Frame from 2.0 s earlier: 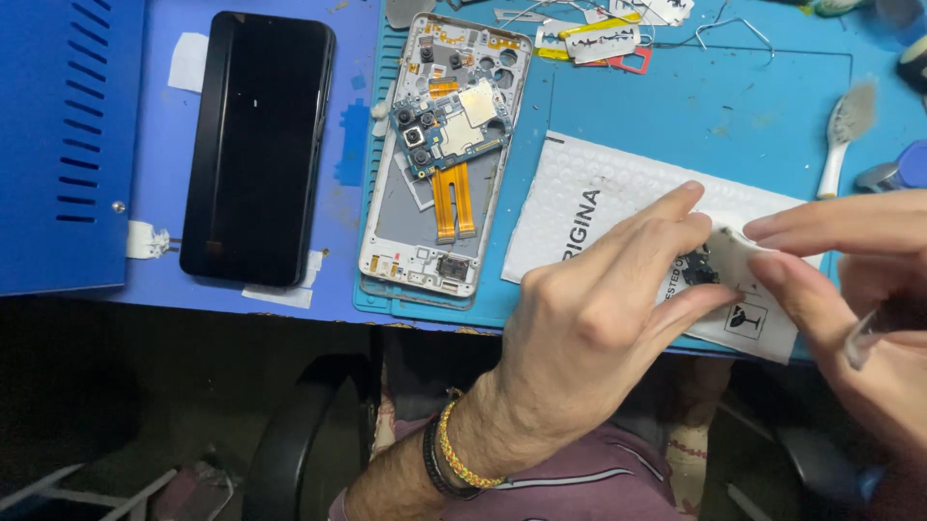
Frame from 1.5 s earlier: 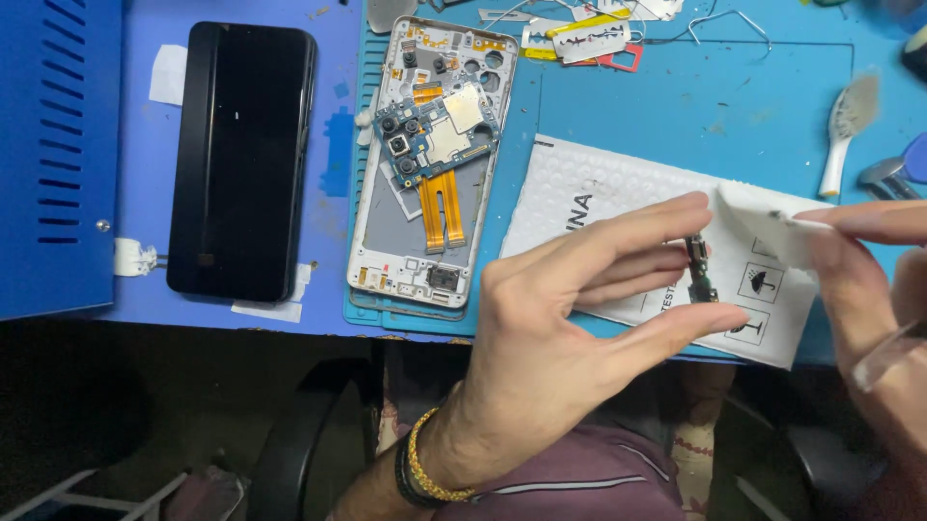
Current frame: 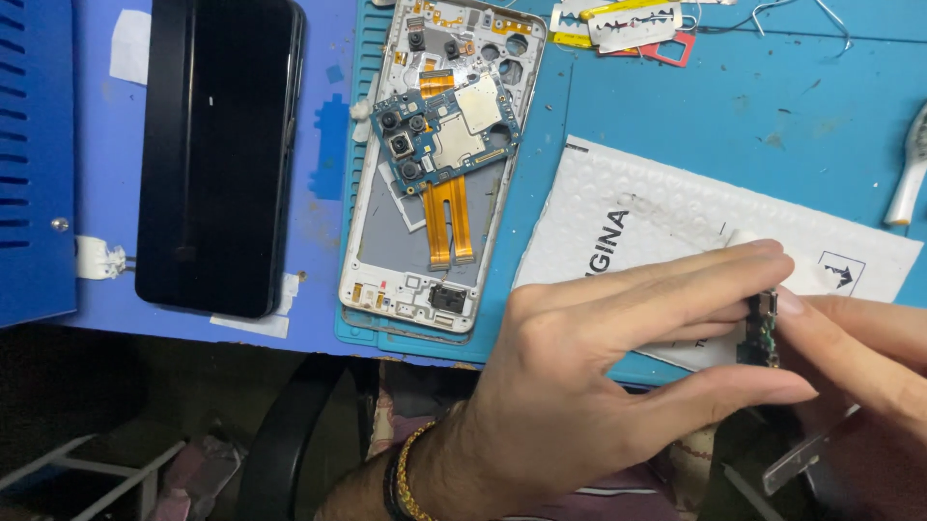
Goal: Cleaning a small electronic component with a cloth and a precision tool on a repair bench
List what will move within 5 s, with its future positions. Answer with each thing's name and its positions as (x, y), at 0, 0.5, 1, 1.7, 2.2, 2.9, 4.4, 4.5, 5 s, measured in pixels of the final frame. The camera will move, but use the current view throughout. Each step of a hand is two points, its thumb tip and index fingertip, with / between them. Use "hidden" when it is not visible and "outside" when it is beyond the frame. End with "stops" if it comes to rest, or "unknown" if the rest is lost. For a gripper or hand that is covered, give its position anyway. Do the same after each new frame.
small green circuit board: (762, 329) (764, 326) (773, 333) (775, 322) stops
white cleaning cloth: (743, 242) (802, 279) stops
metal scalpel: (808, 452) (876, 389) (921, 348) outside (883, 375) (878, 370) (911, 392) (909, 393) (905, 385)
left hand: (791, 392)/(771, 263) (798, 393)/(782, 260) (816, 399)/(767, 274) (799, 353)/(773, 287) (803, 350)/(777, 286) (788, 337)/(775, 288) (797, 344)/(780, 292) stops

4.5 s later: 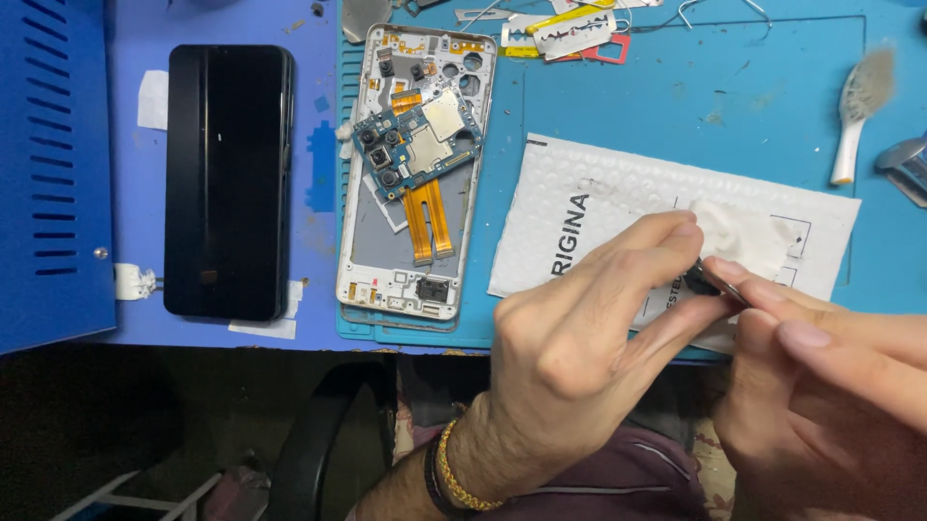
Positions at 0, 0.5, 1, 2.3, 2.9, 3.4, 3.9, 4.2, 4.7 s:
small green circuit board: (701, 278) (700, 277) (698, 273) (689, 279) (683, 296) (689, 288) (673, 257) (674, 263) (683, 282)
white cleaning cloth: (743, 240) (743, 240) (743, 240) (743, 240) (743, 262) (747, 268) (751, 272) (751, 272) (740, 264)
metal scalpel: (749, 302) (741, 293) (774, 294) (739, 309) hidden hidden (819, 200) (856, 207) (856, 207)
left hand: (718, 293)/(694, 251) (721, 294)/(690, 247) (731, 320)/(687, 226) (717, 302)/(698, 242) (704, 302)/(714, 247) (714, 311)/(713, 243) (706, 286)/(678, 212) (704, 287)/(678, 218) (715, 314)/(694, 241)
right hand: (771, 297)/(779, 304) (764, 313)/(787, 291) (777, 327)/(834, 341) (769, 302)/(794, 321) (793, 284)/(801, 312) unknown

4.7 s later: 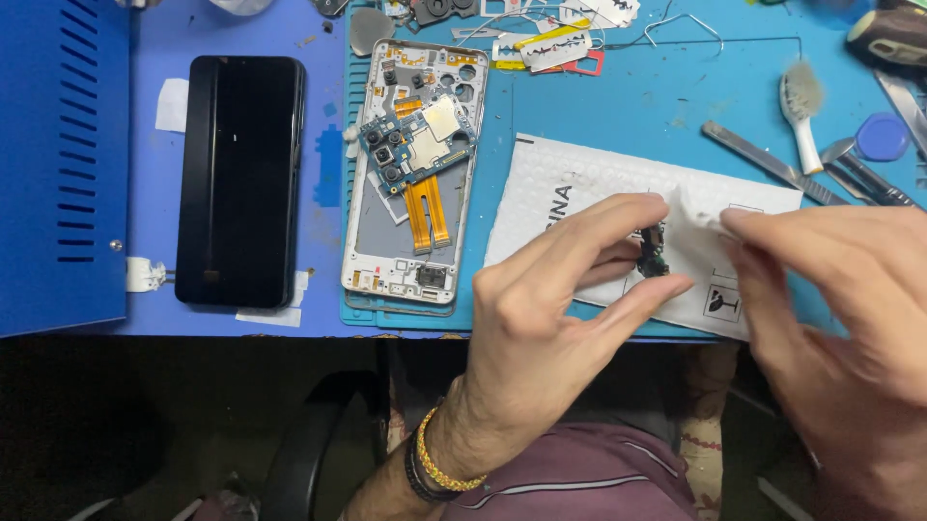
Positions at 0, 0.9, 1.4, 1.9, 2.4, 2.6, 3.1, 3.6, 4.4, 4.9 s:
small green circuit board: (653, 250) (642, 221) hidden hidden hidden hidden (647, 231) stops
white cleaning cloth: (700, 232) (655, 238) (669, 237) (661, 244) (671, 234) (675, 231) (670, 225) (667, 227) stops
metal scalpel: (776, 166) (776, 166) (758, 153) (779, 206) (815, 298) (756, 272) (764, 274) (755, 273) stops
left hand: (682, 278)/(660, 212) (666, 265)/(664, 229) (658, 262)/(661, 228) (652, 265)/(655, 231) (663, 257)/(656, 225) (661, 252)/(657, 224) (661, 251)/(648, 207) (663, 258)/(606, 170) (670, 262)/(625, 165) (662, 255)/(627, 169)
right hand: (732, 233)/(739, 220) (677, 298)/(672, 248) (800, 176)/(792, 163) unknown

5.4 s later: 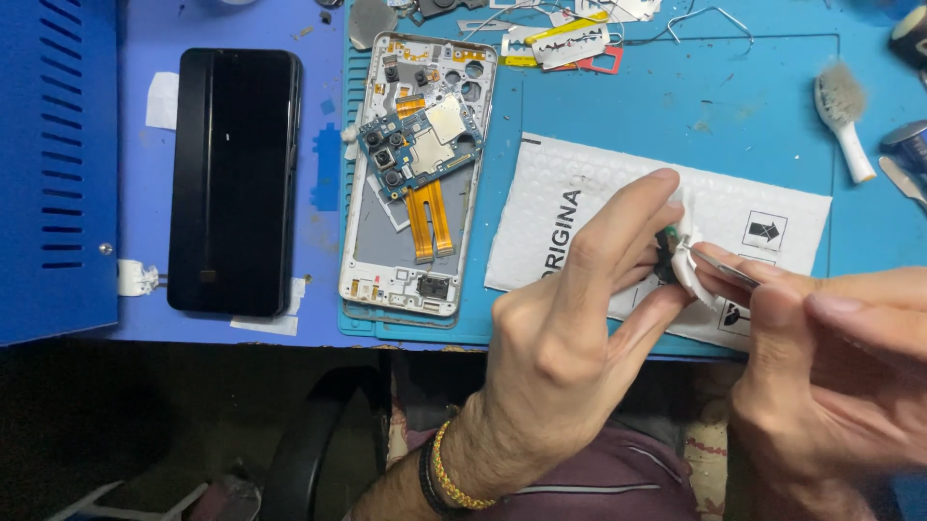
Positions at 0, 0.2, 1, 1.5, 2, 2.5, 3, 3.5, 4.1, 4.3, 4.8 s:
small green circuit board: (666, 253) (666, 255) (652, 252) (653, 253) (643, 261) (643, 264) (645, 270) (642, 265) (645, 268) (649, 266) (654, 263)
white cleaning cloth: (688, 255) (686, 257) (678, 264) (672, 258) (664, 259) (659, 257) (665, 260) (662, 252) (668, 261) (671, 257) (674, 251)
metal scalpel: (775, 291) (765, 284) (730, 269) (738, 267) (780, 274) (782, 266) (792, 260) (727, 235) (755, 248) (730, 237) (743, 247)
left hand: (671, 271)/(655, 192) (670, 275)/(656, 209) (670, 284)/(635, 209) (675, 295)/(618, 188) (677, 298)/(613, 195) (677, 300)/(610, 207) (687, 297)/(622, 203) (685, 293)/(616, 215) (689, 292)/(622, 215) (691, 301)/(625, 221) (697, 292)/(621, 214)
right hand: (768, 278)/(821, 312) (758, 271)/(817, 301) (749, 253)/(738, 256) (731, 255)/(773, 271) (730, 249)/(757, 253) (716, 232)/(736, 246) (726, 230)/(720, 253) (725, 219)/(743, 231) (751, 228)/(758, 265) (737, 224)/(751, 243) (788, 257)/(783, 231)

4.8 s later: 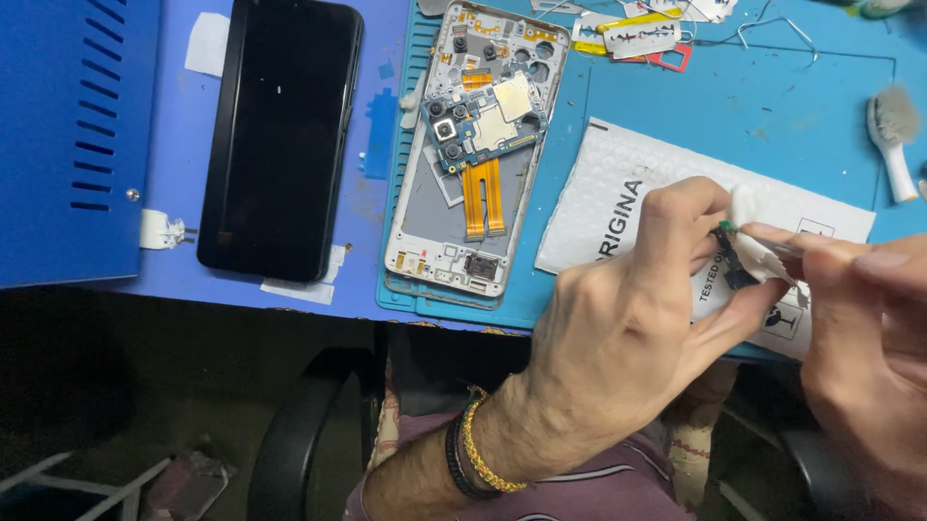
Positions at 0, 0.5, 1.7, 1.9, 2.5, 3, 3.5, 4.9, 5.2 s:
white cleaning cloth: (756, 246) (770, 249) (798, 263) (825, 225) (764, 256) (768, 266) (772, 268) (764, 256) (764, 255)
metal scalpel: (797, 252) hidden hidden hidden (809, 370) (837, 328) (857, 297) (807, 280) (810, 280)
left hand: (768, 289)/(710, 205) (765, 301)/(723, 192) (778, 299)/(749, 218) (787, 305)/(748, 215) (758, 283)/(753, 245) (757, 287)/(742, 249) (759, 290)/(754, 242) (762, 290)/(743, 194) (767, 291)/(730, 180)

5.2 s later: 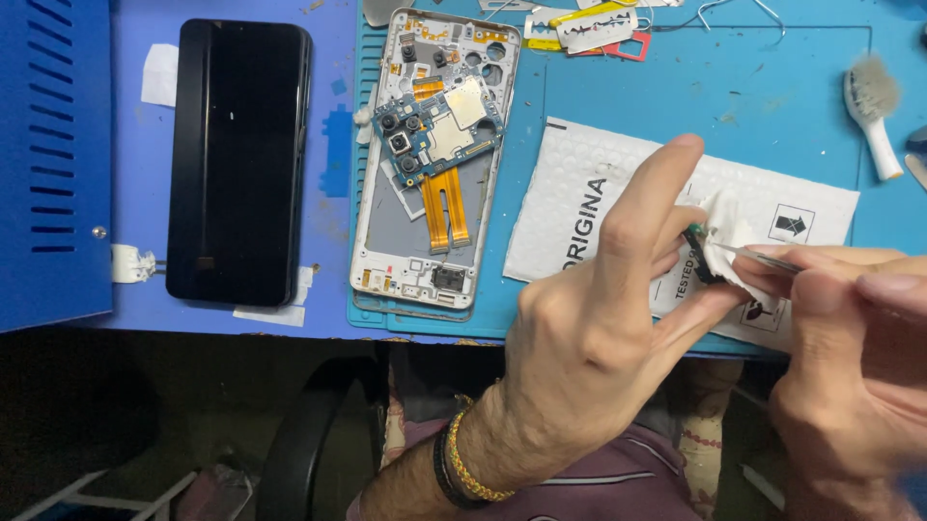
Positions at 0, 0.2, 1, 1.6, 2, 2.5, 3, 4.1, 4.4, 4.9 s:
small green circuit board: (698, 252) (698, 251) (699, 266) (690, 268) stops
white cleaning cloth: (729, 246) (728, 246) (728, 250) (719, 253) (712, 253) (718, 251) (715, 247) (718, 258) stops
metal scalpel: (789, 266) (788, 266) (786, 267) (772, 264) (758, 244) (760, 243) (752, 227) (752, 229) (755, 233) (749, 227)
left hand: (739, 282)/(682, 171) (733, 281)/(686, 172) (732, 284)/(708, 212) (724, 290)/(698, 224) (707, 278)/(688, 218) (706, 279)/(690, 211) (708, 282)/(688, 217) (714, 296)/(686, 216) stops
right hand: (827, 275)/(872, 280) (816, 277)/(865, 280) (821, 276)/(866, 280) (802, 263)/(844, 265) (792, 238)/(828, 246) (791, 230)/(830, 242) (784, 221)/(815, 226) (781, 217)/(808, 228) (785, 226)/(809, 232) (778, 215)/(805, 219)

